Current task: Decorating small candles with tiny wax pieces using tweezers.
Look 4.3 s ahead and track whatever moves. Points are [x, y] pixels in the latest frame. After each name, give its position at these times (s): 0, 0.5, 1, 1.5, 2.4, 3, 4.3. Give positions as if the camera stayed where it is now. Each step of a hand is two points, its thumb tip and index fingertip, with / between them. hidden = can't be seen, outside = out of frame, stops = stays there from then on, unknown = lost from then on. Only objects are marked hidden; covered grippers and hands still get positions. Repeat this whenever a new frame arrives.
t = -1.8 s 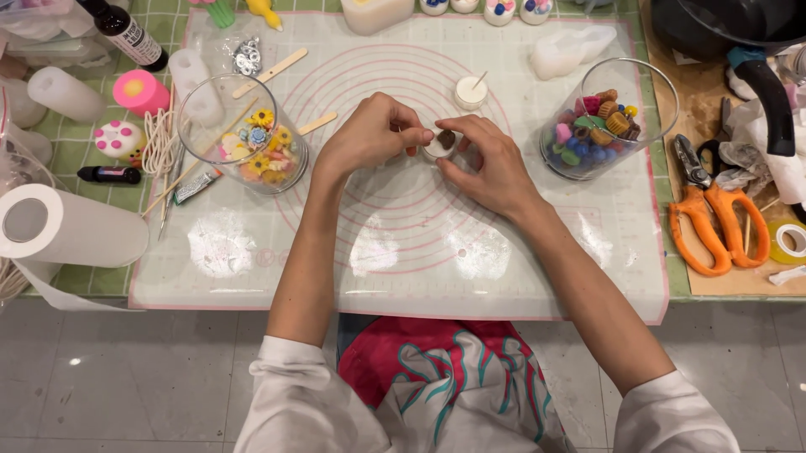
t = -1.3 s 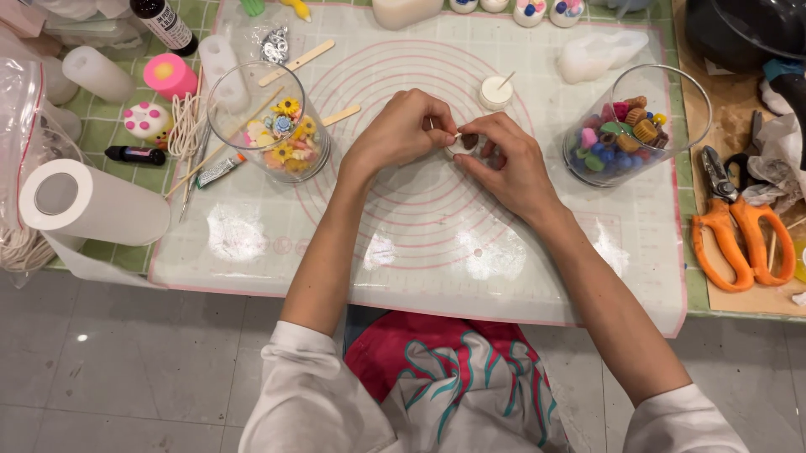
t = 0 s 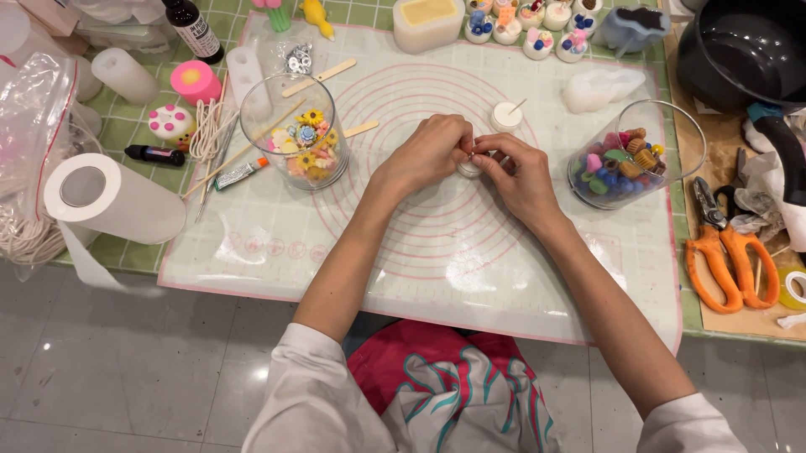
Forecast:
left hand: [463, 156]/[461, 150] [459, 147]/[464, 119] [469, 122]/[462, 125] [471, 144]/[464, 151] [472, 141]/[471, 139] [471, 150]/[470, 149] [631, 118]/[641, 119]
right hand: [475, 159]/[475, 148] [475, 156]/[478, 146] [478, 153]/[481, 144] [479, 151]/[481, 144] [485, 148]/[482, 142] [482, 151]/[482, 142] [481, 164]/[491, 129]

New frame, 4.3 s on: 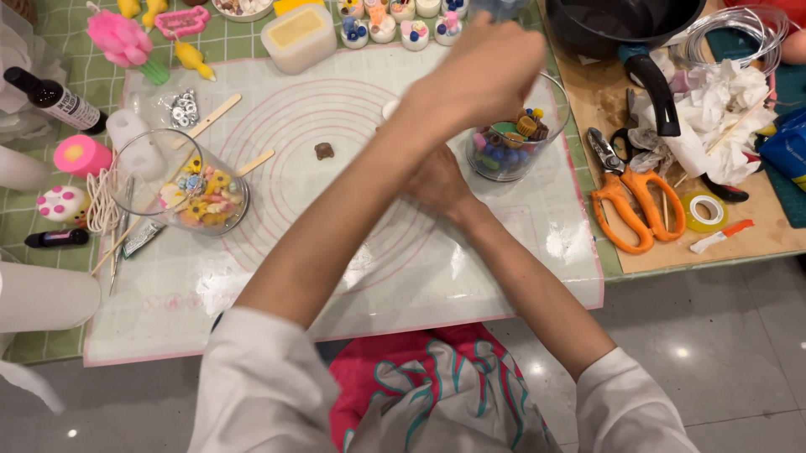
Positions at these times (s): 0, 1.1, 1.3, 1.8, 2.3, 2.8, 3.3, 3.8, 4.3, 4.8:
left hand: [506, 92]/[516, 91] [509, 113]/[531, 88] [457, 93]/[449, 74] [357, 172]/[354, 171] [363, 175]/[357, 172] [368, 172]/[356, 171] [365, 173]/[368, 167] [367, 179]/[368, 174] [369, 172]/[364, 168] [509, 87]/[520, 84]
right hand: [383, 169]/[382, 134] [383, 184]/[386, 151] [382, 186]/[382, 140] [376, 183]/[380, 138] [378, 185]/[380, 139] [377, 186]/[380, 138] [378, 186]/[380, 141] [382, 185]/[382, 141] [382, 186]/[386, 142] [375, 181]/[381, 140]

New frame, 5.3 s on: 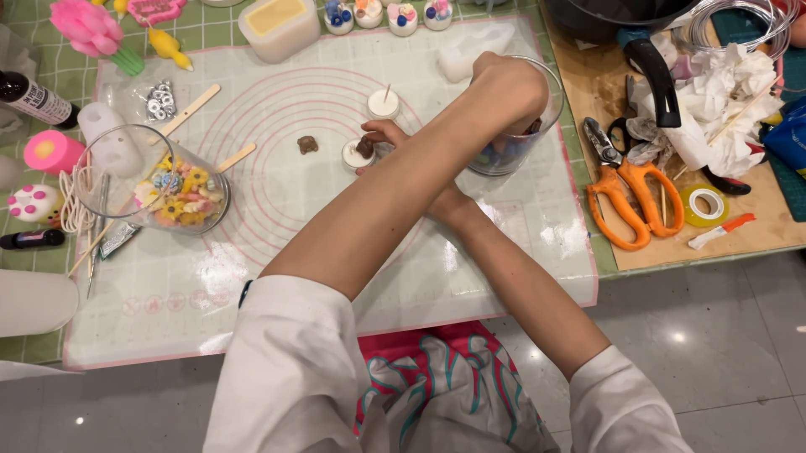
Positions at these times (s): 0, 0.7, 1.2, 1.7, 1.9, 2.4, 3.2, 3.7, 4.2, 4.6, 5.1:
tiny light brown wax bean: hidden hidden hidden hidden hidden [465, 113] [351, 170] [354, 168] hidden hidden hidden
left hand: [498, 126]/[501, 137] [518, 111]/[531, 109] [509, 126]/[517, 112] [492, 145]/[507, 126] [491, 151]/[503, 126] [456, 125]/[457, 106] [348, 176]/[349, 164] [346, 169]/[351, 163] [359, 164]/[349, 164] [350, 170]/[345, 162] [353, 169]/[347, 161]
right hand: [358, 179]/[363, 127] [360, 175]/[361, 130] [361, 175]/[363, 128] [362, 172]/[360, 128] [364, 174]/[363, 129] [362, 180]/[368, 142] [365, 182]/[368, 132] stops

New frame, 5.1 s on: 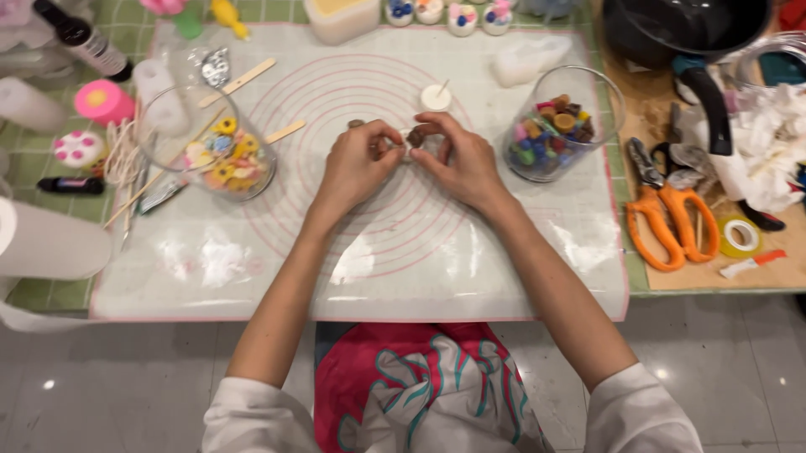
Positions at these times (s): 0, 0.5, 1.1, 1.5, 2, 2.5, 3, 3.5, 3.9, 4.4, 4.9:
tiny dark wax bean: hidden hidden hidden hidden hidden hidden hidden hidden hidden [372, 137] [399, 146]
left hand: [401, 152]/[396, 143] [400, 150]/[398, 147] [403, 153]/[398, 150] [392, 146]/[391, 141] [392, 158]/[407, 154] [398, 155]/[410, 154] [549, 90]/[572, 78] [556, 96]/[567, 88] [563, 106]/[577, 92] [372, 148]/[368, 138] [390, 154]/[391, 151]
right hand: [415, 157]/[419, 117] [421, 150]/[421, 118] [420, 150]/[418, 121] [421, 145]/[416, 127] [420, 147]/[417, 129] [423, 146]/[420, 127] [408, 166]/[433, 154] [406, 166]/[421, 112] [410, 168]/[419, 116] [412, 171]/[410, 116] [409, 172]/[412, 121]

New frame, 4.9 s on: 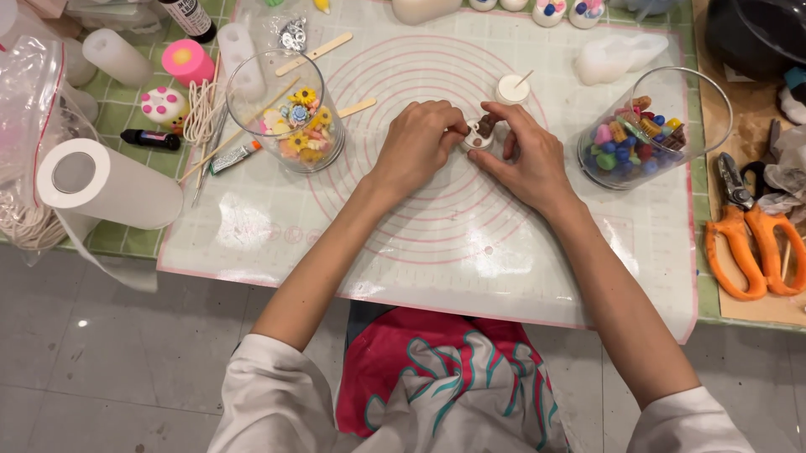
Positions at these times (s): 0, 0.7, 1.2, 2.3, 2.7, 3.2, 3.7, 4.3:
left hand: [456, 137]/[458, 135] [463, 137]/[464, 136] [459, 135]/[460, 131] [468, 146]/[460, 134] [463, 122]/[451, 108] [673, 128]/[667, 136] [644, 127]/[643, 126] [636, 131]/[632, 128]

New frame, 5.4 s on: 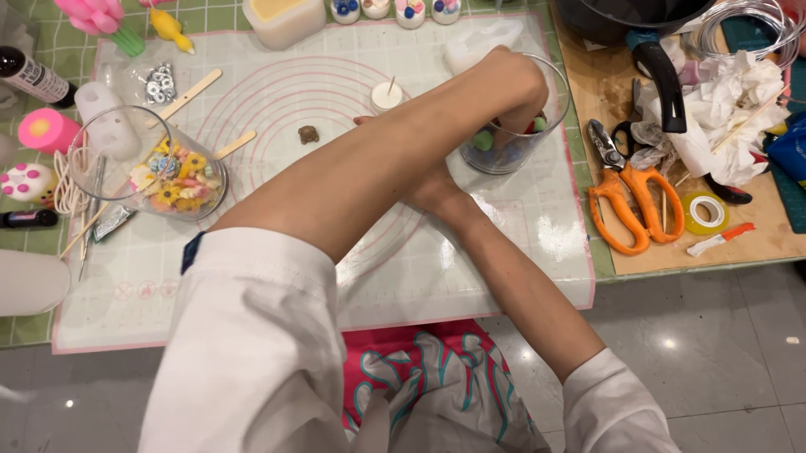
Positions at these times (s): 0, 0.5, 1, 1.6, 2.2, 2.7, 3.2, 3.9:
round brown wax cookie: hidden hidden hidden hidden hidden hidden [329, 171] [353, 155]
left hand: [491, 148]/[512, 122] [480, 147]/[491, 131] [489, 150]/[482, 121] [490, 147]/[484, 117] [513, 145]/[503, 120] [524, 124]/[504, 96] [317, 167]/[313, 171] [342, 150]/[333, 159]
right hand: [360, 166]/[358, 123] [369, 171]/[374, 146] [370, 166]/[382, 139] [371, 169]/[383, 142] [366, 160]/[382, 137] [367, 167]/[378, 144] [371, 174]/[362, 119] [366, 179]/[360, 130]

